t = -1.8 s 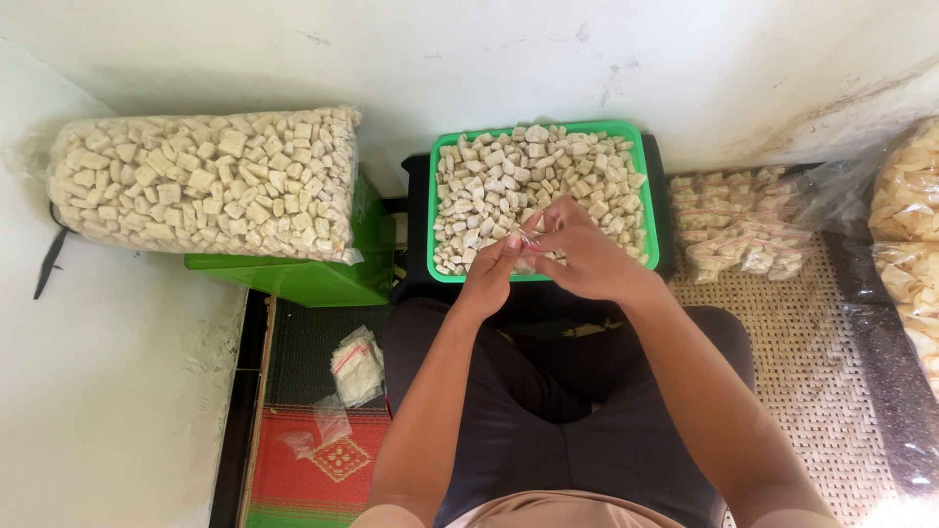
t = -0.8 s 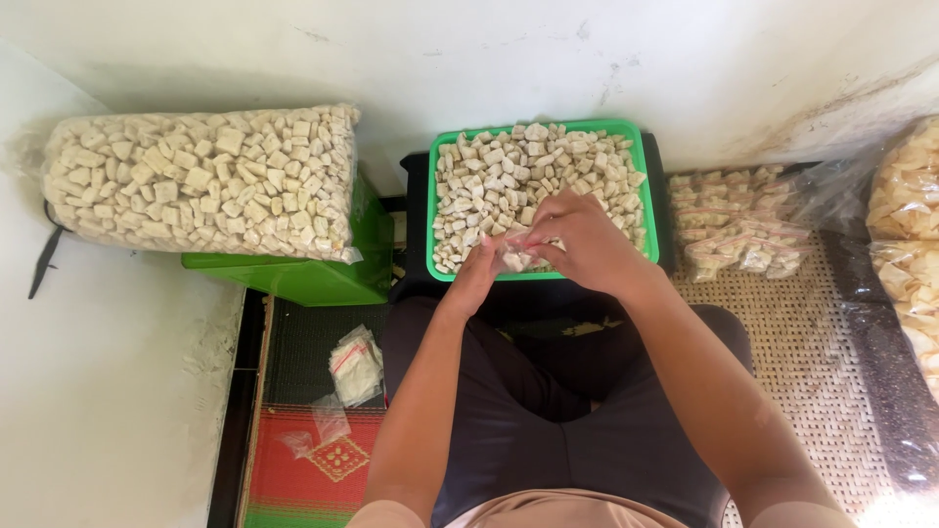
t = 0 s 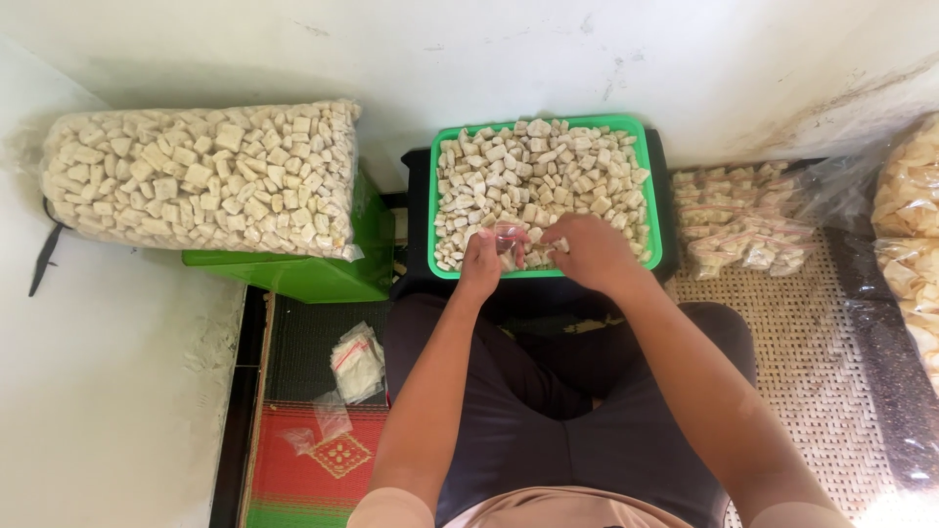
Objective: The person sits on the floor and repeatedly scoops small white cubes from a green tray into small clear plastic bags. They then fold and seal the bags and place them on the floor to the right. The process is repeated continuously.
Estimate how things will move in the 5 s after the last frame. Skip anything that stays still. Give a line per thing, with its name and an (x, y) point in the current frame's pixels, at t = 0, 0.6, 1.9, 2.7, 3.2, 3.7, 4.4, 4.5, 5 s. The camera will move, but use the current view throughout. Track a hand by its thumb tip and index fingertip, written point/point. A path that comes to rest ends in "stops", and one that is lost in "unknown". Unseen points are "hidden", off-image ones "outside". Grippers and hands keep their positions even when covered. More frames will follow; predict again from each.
left hand: (479, 223)/(526, 243) (494, 220)/(531, 255) (475, 211)/(512, 232) (493, 218)/(518, 224) (489, 215)/(516, 228) (479, 223)/(501, 246) (498, 217)/(523, 242) (503, 211)/(529, 233) (483, 209)/(517, 229)
right hand: (556, 255)/(547, 246) (522, 234)/(527, 227) (532, 267)/(537, 256) (525, 233)/(522, 218) (511, 244)/(509, 229) (512, 242)/(510, 233) (507, 251)/(511, 240) stops

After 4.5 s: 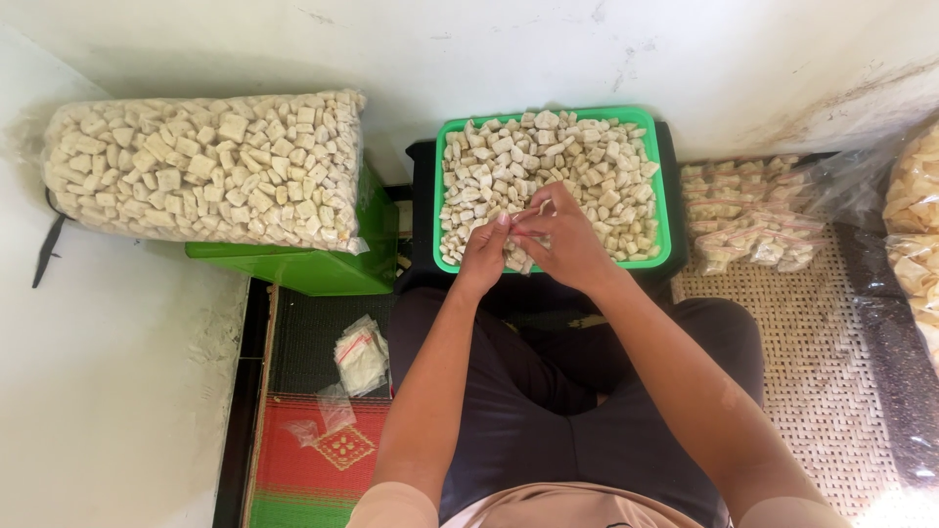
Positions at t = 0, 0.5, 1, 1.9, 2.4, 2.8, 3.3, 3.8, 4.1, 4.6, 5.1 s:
left hand: (509, 203)/(536, 226) (489, 201)/(523, 221) (491, 206)/(513, 222) (489, 203)/(519, 229) (494, 207)/(523, 214) (494, 209)/(522, 214) (498, 211)/(523, 226) (492, 213)/(523, 222) (494, 212)/(525, 222) (480, 207)/(518, 218) (489, 208)/(525, 223)
right hand: (514, 241)/(517, 232) (511, 243)/(512, 233) (524, 234)/(516, 216) (549, 240)/(548, 230) (550, 211)/(546, 203) (521, 226)/(521, 227) (520, 246)/(523, 242) (522, 232)/(522, 229) (541, 224)/(516, 229) (545, 235)/(542, 222) (536, 202)/(527, 195)

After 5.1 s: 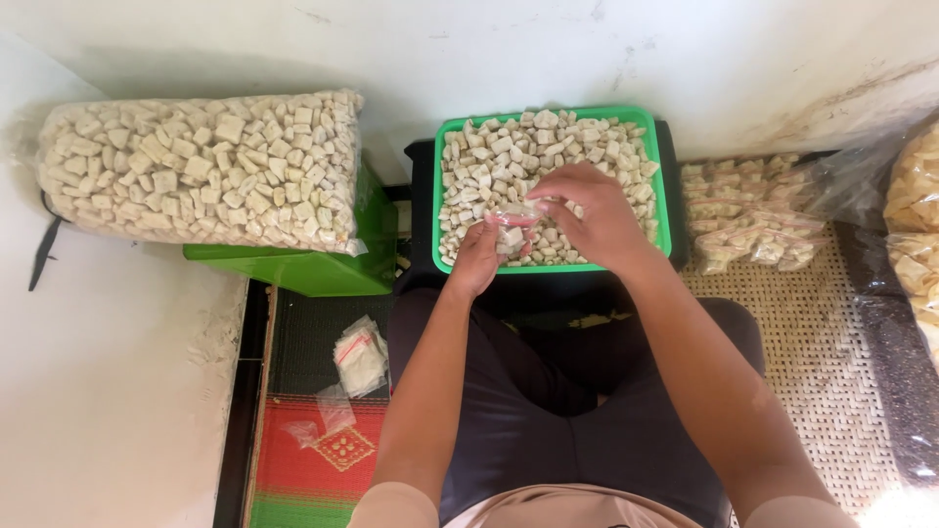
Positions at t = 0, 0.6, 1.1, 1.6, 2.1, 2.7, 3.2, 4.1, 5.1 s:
left hand: (489, 208)/(525, 223) (489, 211)/(516, 228) (488, 212)/(517, 225) (490, 212)/(517, 227) (488, 212)/(517, 229) (478, 208)/(505, 220) (482, 207)/(508, 220) (481, 210)/(503, 226) (499, 209)/(521, 221)
right hand: (537, 202)/(528, 195) (517, 221)/(520, 228) (524, 236)/(527, 233) (522, 238)/(522, 234) (526, 225)/(521, 208) (531, 238)/(529, 231) (541, 209)/(544, 197) (516, 233)/(519, 227) (513, 230)/(511, 225)

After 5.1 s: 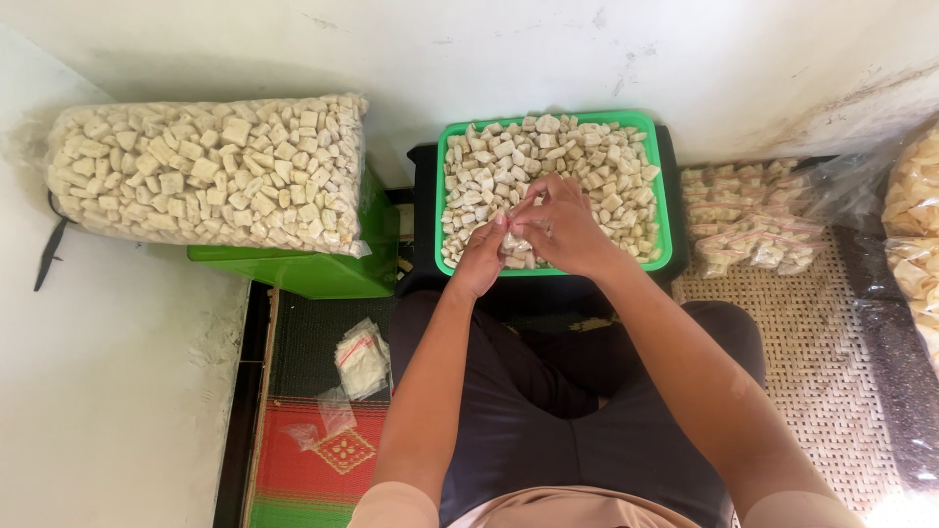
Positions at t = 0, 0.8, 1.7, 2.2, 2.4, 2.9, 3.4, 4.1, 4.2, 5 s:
small clear zip bag with red seal: (515, 241) (516, 235) (510, 231) (511, 233) (509, 234) (506, 237) (528, 238) (575, 291) (583, 300) (609, 329)
left hand: (501, 211)/(523, 223) (487, 218)/(513, 229) (486, 210)/(510, 215) (486, 209)/(510, 215) (487, 210)/(512, 220) (487, 210)/(513, 222) (519, 217)/(542, 222) (561, 270)/(568, 271) (574, 286)/(584, 283) (623, 318)/(611, 304)
right hand: (515, 231)/(514, 227) (535, 214)/(539, 216) (539, 257)/(541, 250) (532, 208)/(533, 197) (521, 217)/(519, 206) (508, 234)/(513, 235) (534, 229)/(542, 224) (590, 278)/(592, 275) (605, 288)/(606, 283) (621, 320)/(626, 311)

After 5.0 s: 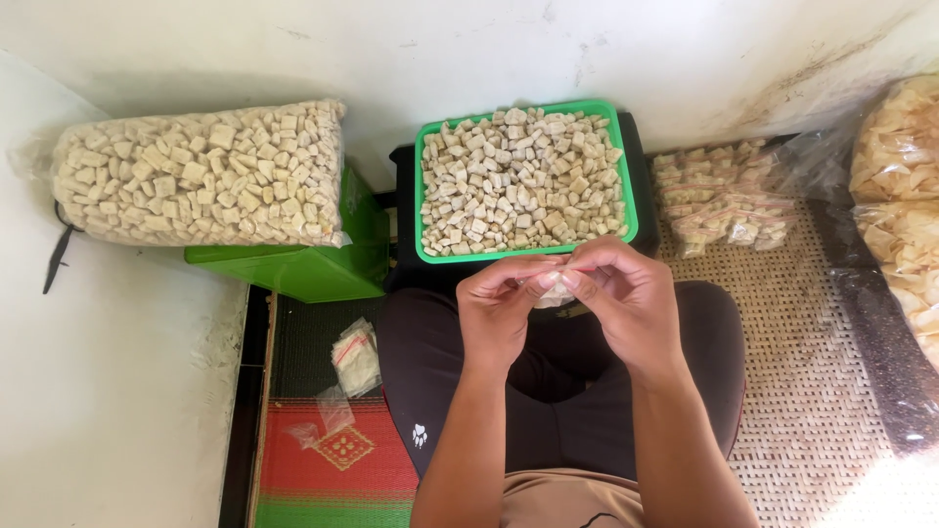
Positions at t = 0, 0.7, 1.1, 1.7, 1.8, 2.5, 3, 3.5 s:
small clear zip bag with red seal: (553, 286) (561, 281) (563, 275) (575, 277) (573, 281) (588, 280) (602, 284) (615, 278)
left hand: (563, 275)/(553, 263) (562, 275)/(555, 270) (550, 265)/(543, 265) (564, 286)/(530, 232) (577, 284)/(565, 257) (584, 271)/(580, 274) (592, 264)/(592, 271) (626, 259)/(618, 261)
right hand: (563, 277)/(568, 269) (564, 283)/(576, 277) (578, 273)/(583, 265) (593, 279)/(603, 273) (588, 281)/(595, 273) (596, 274)/(601, 267) (604, 283)/(629, 281) (620, 272)/(633, 269)

